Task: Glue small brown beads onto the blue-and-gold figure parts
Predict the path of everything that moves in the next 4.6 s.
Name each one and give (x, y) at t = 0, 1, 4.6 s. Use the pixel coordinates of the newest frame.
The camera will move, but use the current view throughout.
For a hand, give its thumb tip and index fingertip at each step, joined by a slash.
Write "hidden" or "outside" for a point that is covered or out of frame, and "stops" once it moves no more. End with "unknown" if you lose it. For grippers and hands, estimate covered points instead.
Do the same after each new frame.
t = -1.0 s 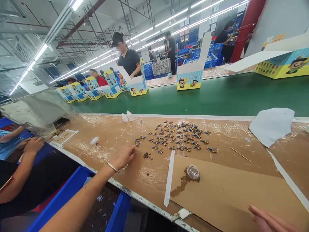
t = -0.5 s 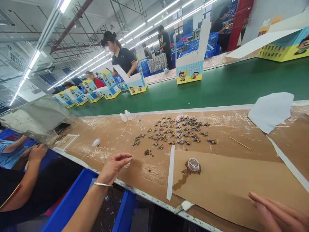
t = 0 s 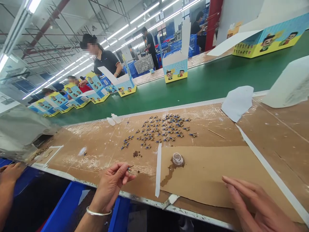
blue-and-gold figure part: (130, 169) (178, 156) (138, 173)
left hand: (128, 164)/(129, 167) (176, 155)/(174, 155) (138, 172)/(136, 176)
right hand: (230, 192)/(224, 179) (241, 193)/(235, 180) unknown

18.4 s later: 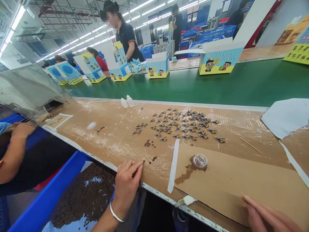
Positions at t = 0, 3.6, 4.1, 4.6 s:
blue-and-gold figure part: hidden (135, 132) (127, 132) (148, 157)
left hand: (142, 166)/(145, 164) (132, 135)/(134, 133) (130, 134)/(132, 132) (147, 160)/(146, 156)

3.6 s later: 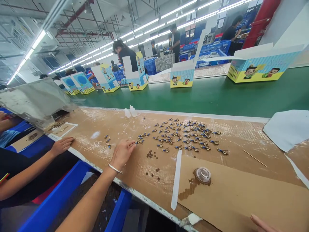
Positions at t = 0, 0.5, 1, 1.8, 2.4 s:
blue-and-gold figure part: (137, 142) (130, 143) (151, 169) (211, 171) (214, 173)
left hand: (134, 145)/(137, 144) (132, 145)/(135, 142) (150, 172)/(149, 168) (208, 169)/(210, 169) (211, 170)/(213, 171)

